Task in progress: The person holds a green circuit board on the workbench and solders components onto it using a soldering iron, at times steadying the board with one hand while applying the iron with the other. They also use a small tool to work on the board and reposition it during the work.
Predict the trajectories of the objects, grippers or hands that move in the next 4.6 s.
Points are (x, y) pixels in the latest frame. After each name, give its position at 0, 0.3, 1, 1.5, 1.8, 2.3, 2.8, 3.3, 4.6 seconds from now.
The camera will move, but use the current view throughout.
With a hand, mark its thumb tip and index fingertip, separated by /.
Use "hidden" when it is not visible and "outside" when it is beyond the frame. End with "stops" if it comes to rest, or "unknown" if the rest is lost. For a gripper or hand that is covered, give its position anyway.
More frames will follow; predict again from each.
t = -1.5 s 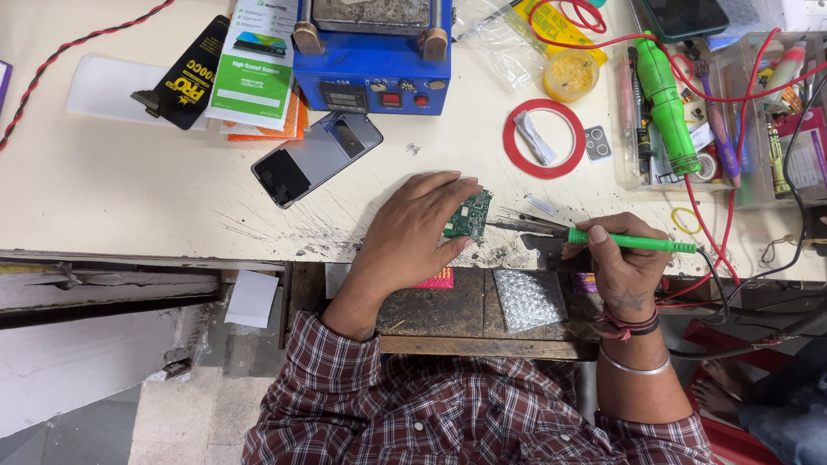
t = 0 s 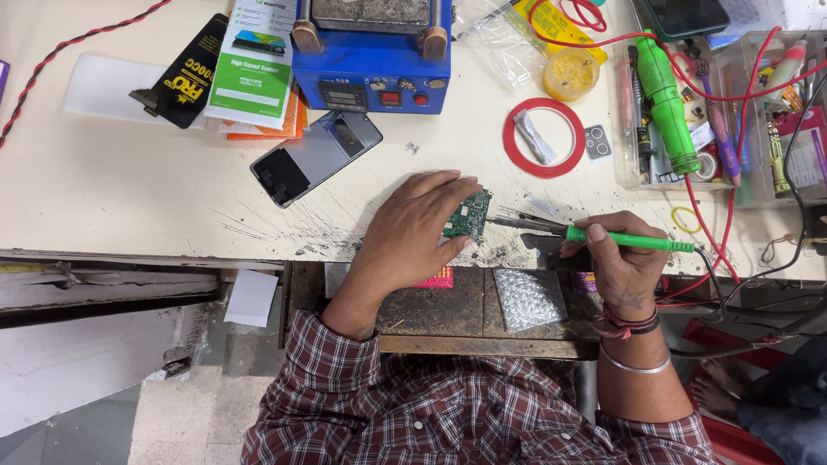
green soldering iron: (594, 236) (593, 236) (592, 234) (592, 233) (592, 234) (592, 235) (595, 235) outside outside
green circuit board: (468, 216) (467, 215) (467, 216) (467, 216) (467, 216) (468, 215) (463, 214) stops
right hand: (593, 226)/(583, 226) (591, 226)/(582, 226) (591, 224)/(582, 223) (591, 224)/(582, 223) (592, 224)/(583, 223) (593, 224)/(583, 222) (602, 226)/(592, 225) outside outside

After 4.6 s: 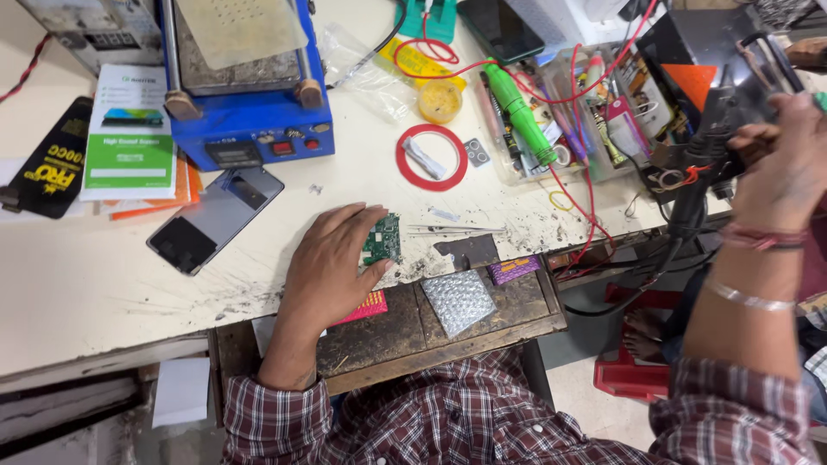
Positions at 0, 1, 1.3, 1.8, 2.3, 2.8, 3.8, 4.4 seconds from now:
green circuit board: (380, 240) (384, 243) (392, 243) (398, 241) stops
small white cloth wad: (424, 158) (424, 155) (424, 169) (389, 232) (397, 241) (420, 200) (400, 220) (398, 230)
left hand: (389, 265)/(377, 211) (396, 272)/(385, 213) (403, 273)/(392, 215) (408, 268)/(392, 208) stops
right hand: (780, 96)/(765, 95) (442, 172)/(446, 160) (446, 178)/(446, 169) (440, 252)/(410, 229) (452, 256)/(423, 242) (468, 212)/(443, 203) (425, 230)/(412, 215) (422, 239)/(418, 224)

